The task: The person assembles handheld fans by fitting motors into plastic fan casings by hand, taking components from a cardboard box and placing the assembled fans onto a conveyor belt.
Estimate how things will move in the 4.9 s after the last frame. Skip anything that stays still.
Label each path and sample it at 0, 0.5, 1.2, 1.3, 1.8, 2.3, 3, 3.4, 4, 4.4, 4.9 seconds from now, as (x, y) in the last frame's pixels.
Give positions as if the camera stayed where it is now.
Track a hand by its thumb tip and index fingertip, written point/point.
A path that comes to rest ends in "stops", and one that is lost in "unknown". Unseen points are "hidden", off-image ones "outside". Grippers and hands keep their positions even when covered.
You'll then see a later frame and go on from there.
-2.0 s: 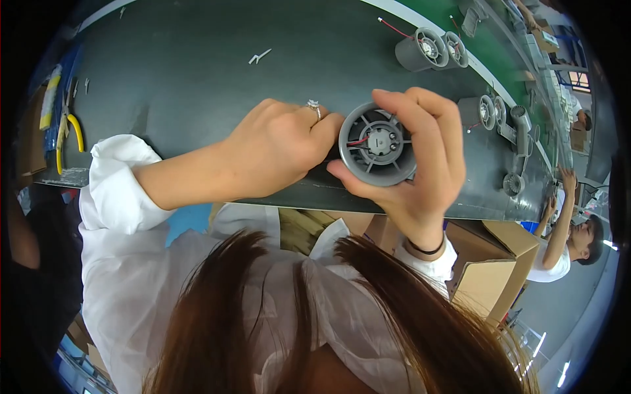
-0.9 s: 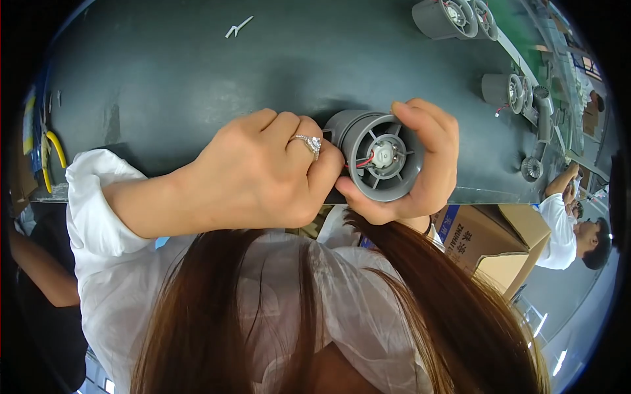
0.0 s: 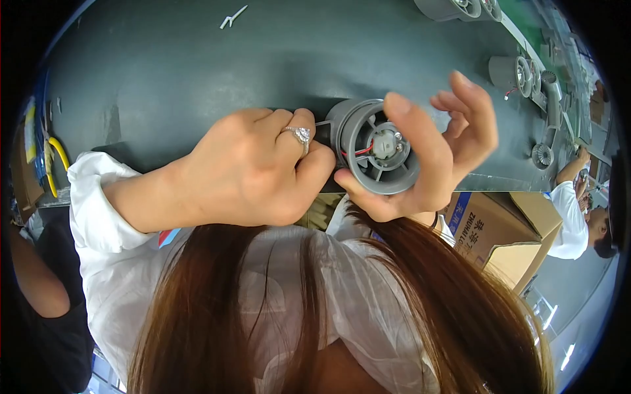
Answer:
gray plastic fan casing: (333, 130) (332, 132) (326, 130) (330, 131) (321, 131) (329, 139) (320, 139) (321, 129) (345, 146) (337, 152) (340, 171)
gray fan motor with red wire: (385, 147) (383, 146) (377, 141) (383, 142) (373, 154) (377, 172) (359, 126) (364, 112) (444, 150) (449, 160) (445, 188)
left hand: (293, 167)/(286, 155) (292, 167)/(284, 155) (282, 168)/(281, 151) (282, 169)/(280, 152) (284, 163)/(279, 157) (280, 162)/(274, 161) (277, 180)/(269, 161) (261, 184)/(256, 166) (249, 166)/(243, 166) (243, 167)/(238, 166) (250, 168)/(251, 172)
right hand: (330, 162)/(390, 97) (337, 165)/(368, 154) (336, 168)/(376, 147) (338, 166)/(384, 149) (333, 185)/(420, 164) (339, 198)/(400, 187) (318, 199)/(395, 104) (326, 155)/(389, 84) (330, 148)/(381, 101) (324, 149)/(377, 97) (324, 163)/(382, 97)

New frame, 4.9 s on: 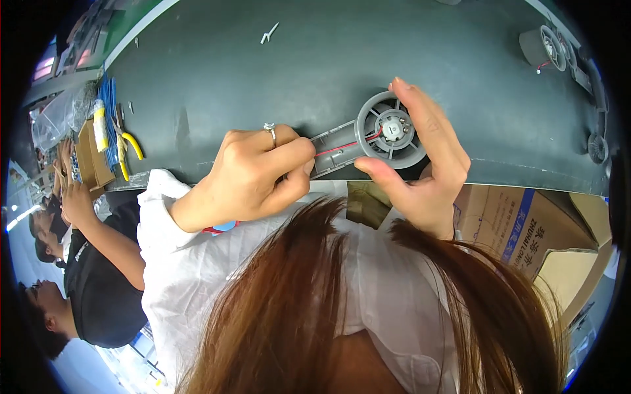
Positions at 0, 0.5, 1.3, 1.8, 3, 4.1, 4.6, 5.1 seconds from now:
gray plastic fan casing: (340, 146) (348, 154) (300, 21) hidden hidden hidden hidden hidden
gray fan motor with red wire: (392, 130) (377, 153) outside hidden hidden hidden hidden hidden
gray plastic fan casing: (598, 140) (598, 140) (598, 140) (598, 140) (478, 71) (363, 55) (358, 45) (378, 73)
gray fan motor with red wire: (544, 48) (544, 48) (544, 48) (544, 48) (544, 48) (525, 48) outside (499, 26)
left hand: (294, 161)/(295, 163) (308, 166)/(304, 172) (288, 46)/(266, 13) unknown
right hand: (360, 155)/(399, 85) (379, 162)/(405, 88) (380, 149)/(401, 104) (397, 131)/(416, 96) (522, 84)/(517, 65) (525, 68)/(540, 35) unknown

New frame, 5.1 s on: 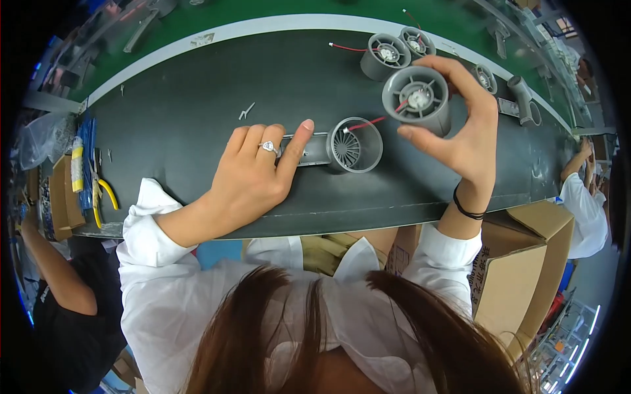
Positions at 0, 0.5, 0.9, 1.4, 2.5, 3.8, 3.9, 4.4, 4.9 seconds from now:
gray plastic fan casing: (320, 149) (321, 156) (323, 155) (327, 152) (334, 160) (312, 153) stops
gray fan motor with red wire: (417, 99) (382, 132) (381, 141) (376, 139) (357, 131) (309, 129) (312, 127) (318, 130) (317, 135)
left hand: (282, 154)/(305, 122) (285, 164)/(298, 132) (310, 181)/(313, 128) (303, 173)/(308, 129) (319, 155)/(309, 150) (284, 160)/(284, 142) (279, 159)/(279, 140) (276, 157)/(278, 143) (276, 159)/(281, 138)
right hand: (408, 124)/(422, 65) (390, 150)/(385, 99) (392, 142)/(384, 105) (378, 150)/(377, 153) (370, 136)/(359, 96) (307, 168)/(300, 93) (306, 168)/(302, 94) (313, 156)/(302, 121) (309, 167)/(308, 132)

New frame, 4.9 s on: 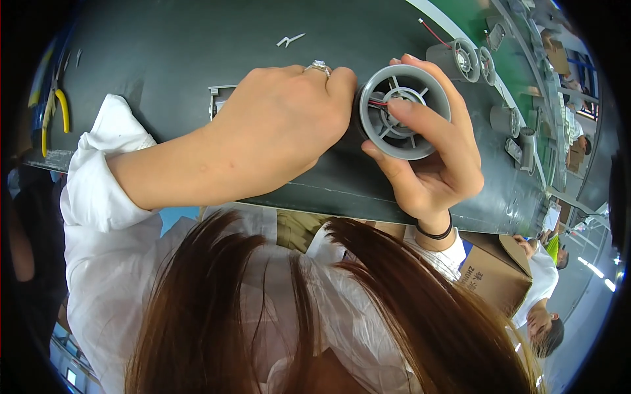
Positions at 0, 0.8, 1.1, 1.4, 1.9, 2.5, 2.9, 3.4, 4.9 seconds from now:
gray plastic fan casing: (351, 120) (351, 121) (345, 127) (341, 134) (346, 115) (341, 118) (338, 115) (335, 129) (277, 82)
gray fan motor with red wire: (402, 111) (405, 114) (393, 110) (395, 129) (407, 86) (410, 111) (397, 124) (392, 146) (298, 91)
left hand: (307, 111)/(328, 89) (306, 120)/(319, 105) (310, 122)/(325, 105) (310, 118)/(327, 106) (322, 94)/(327, 87) (331, 98)/(332, 90) (323, 105)/(328, 94) (308, 130)/(322, 112) (266, 83)/(284, 71)
right hand: (362, 139)/(387, 101) (363, 143)/(401, 103) (357, 137)/(409, 76) (375, 144)/(406, 62) (375, 111)/(401, 38) (384, 148)/(412, 83) (377, 147)/(392, 78) (335, 171)/(375, 101) (287, 102)/(303, 62)

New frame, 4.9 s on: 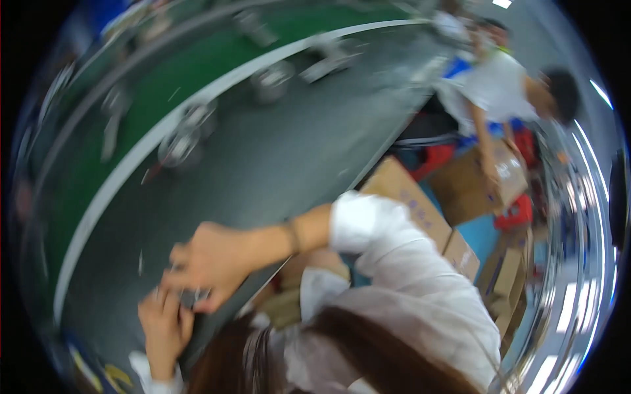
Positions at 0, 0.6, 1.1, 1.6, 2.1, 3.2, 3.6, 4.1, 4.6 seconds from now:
gray plastic fan casing: (183, 300) (179, 302) (166, 319) (160, 339) (159, 337) (167, 315) (183, 297) (203, 294) (196, 282)
gray fan motor with red wire: (197, 290) (165, 301) (158, 319) (159, 332) (159, 331) (156, 312) (184, 289) (215, 268) (208, 259)
left hand: (183, 305)/(178, 288) (202, 301)/(194, 297) (209, 298)/(202, 289) (203, 296)/(200, 297) (205, 299)/(201, 302) (204, 311)/(202, 311) (215, 304)/(202, 300) (195, 294)/(195, 294) (186, 290)/(183, 294)
right hand: (203, 302)/(174, 275) (220, 293)/(194, 263) (218, 293)/(192, 256) (216, 293)/(192, 258) (221, 295)/(194, 257) (230, 293)/(203, 253) (231, 292)/(202, 260) (224, 283)/(195, 257) (213, 275)/(188, 248)

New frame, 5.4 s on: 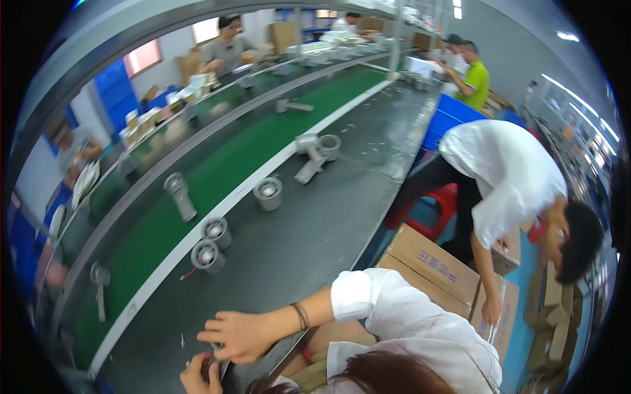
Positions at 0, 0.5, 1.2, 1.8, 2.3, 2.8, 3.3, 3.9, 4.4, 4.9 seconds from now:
gray plastic fan casing: (211, 362) (213, 367) (123, 247) (115, 265) stops
gray fan motor with red wire: (223, 350) (158, 289) (120, 235) (113, 252) stops
gray plastic fan casing: (311, 149) (311, 149) (311, 149) (311, 149) (311, 149) (311, 149) (320, 149) (255, 316) (247, 318) (243, 314)
left hand: (213, 364)/(211, 358) (224, 360)/(222, 360) (128, 247)/(126, 252) (166, 259)/(143, 246) (213, 330)/(197, 303) (240, 347)/(236, 341) (254, 355)/(243, 357) (258, 346)/(258, 322) (244, 330)/(247, 330) (239, 327)/(234, 320)
right hand: (236, 360)/(225, 353) (246, 358)/(228, 358) (232, 328)/(208, 327) (233, 261)/(211, 229) (232, 264)/(206, 243) (296, 184)/(292, 163) (319, 157)/(334, 157) (281, 350)/(277, 342) (308, 183)/(310, 169) (309, 178)/(321, 167)

